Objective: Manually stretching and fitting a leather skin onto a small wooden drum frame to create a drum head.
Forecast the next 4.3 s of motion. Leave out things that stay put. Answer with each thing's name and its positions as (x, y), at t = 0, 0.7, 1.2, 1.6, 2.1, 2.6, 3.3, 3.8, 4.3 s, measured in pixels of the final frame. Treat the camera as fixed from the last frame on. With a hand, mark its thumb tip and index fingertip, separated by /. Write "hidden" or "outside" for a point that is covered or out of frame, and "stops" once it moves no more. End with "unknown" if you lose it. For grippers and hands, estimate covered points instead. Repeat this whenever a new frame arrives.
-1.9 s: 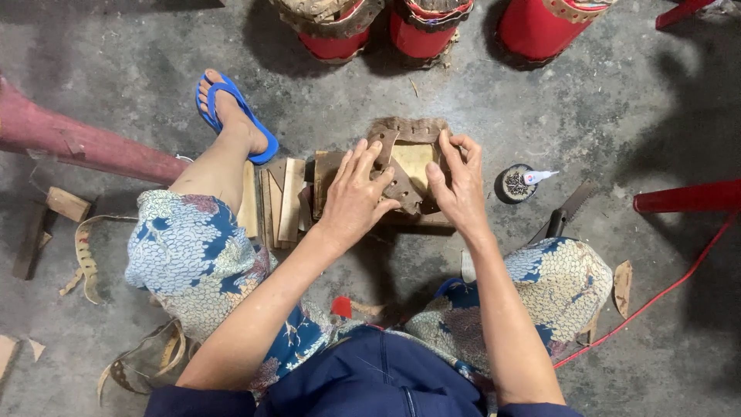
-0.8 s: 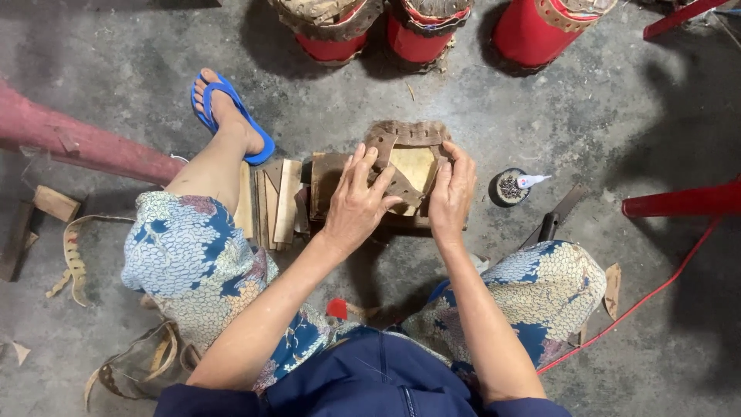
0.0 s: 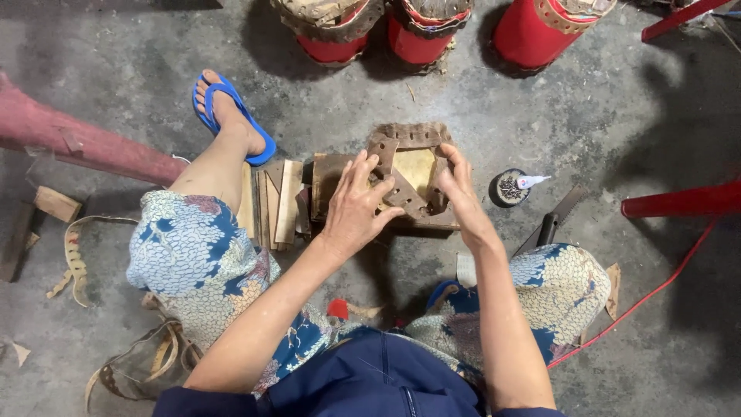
left hand: (403, 214)/(392, 181) (368, 185)/(382, 163) (366, 181)/(396, 181) (402, 190)/(400, 160) (409, 202)/(401, 144) (386, 232)/(400, 175) (365, 215)/(409, 169) (342, 210)/(369, 147) (370, 154)/(365, 146)
right hand: (438, 171)/(442, 144) (418, 194)/(440, 142) (415, 193)/(439, 140) (415, 191)/(437, 140) (412, 195)/(433, 146) (410, 194)/(433, 144) (429, 180)/(451, 136) (505, 169)/(510, 154) (461, 180)/(470, 162)

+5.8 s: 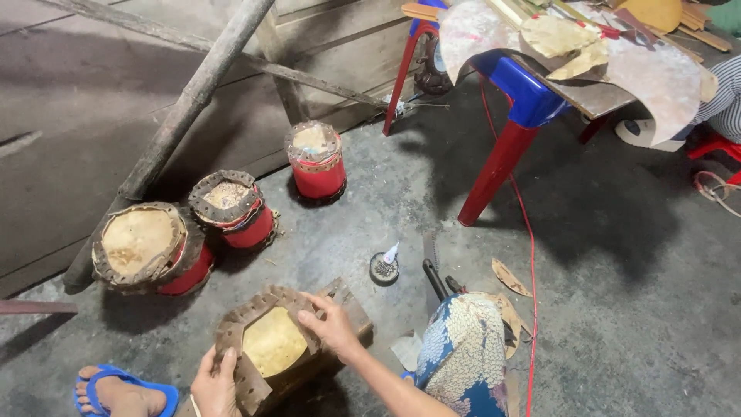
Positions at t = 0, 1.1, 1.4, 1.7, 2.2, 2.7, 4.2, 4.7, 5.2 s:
brown perforated leather strip: (255, 307) (260, 304) (261, 301) (260, 302) (254, 304) (238, 296) (246, 308) (250, 286) (310, 218)
left hand: (232, 349)/(220, 347) (228, 349)/(215, 352) (234, 349)/(217, 350) (234, 348)/(217, 345) (227, 355)/(212, 349) (207, 346)/(197, 333) (239, 350)/(213, 338) (186, 362)/(206, 329) (243, 342)/(221, 327)
right hand: (296, 315)/(299, 291) (300, 319)/(299, 290) (302, 321)/(299, 290) (302, 319)/(302, 288) (305, 318)/(304, 291) (321, 304)/(316, 292) (305, 311)/(304, 300) (323, 298)/(320, 287) (369, 249)/(366, 238)

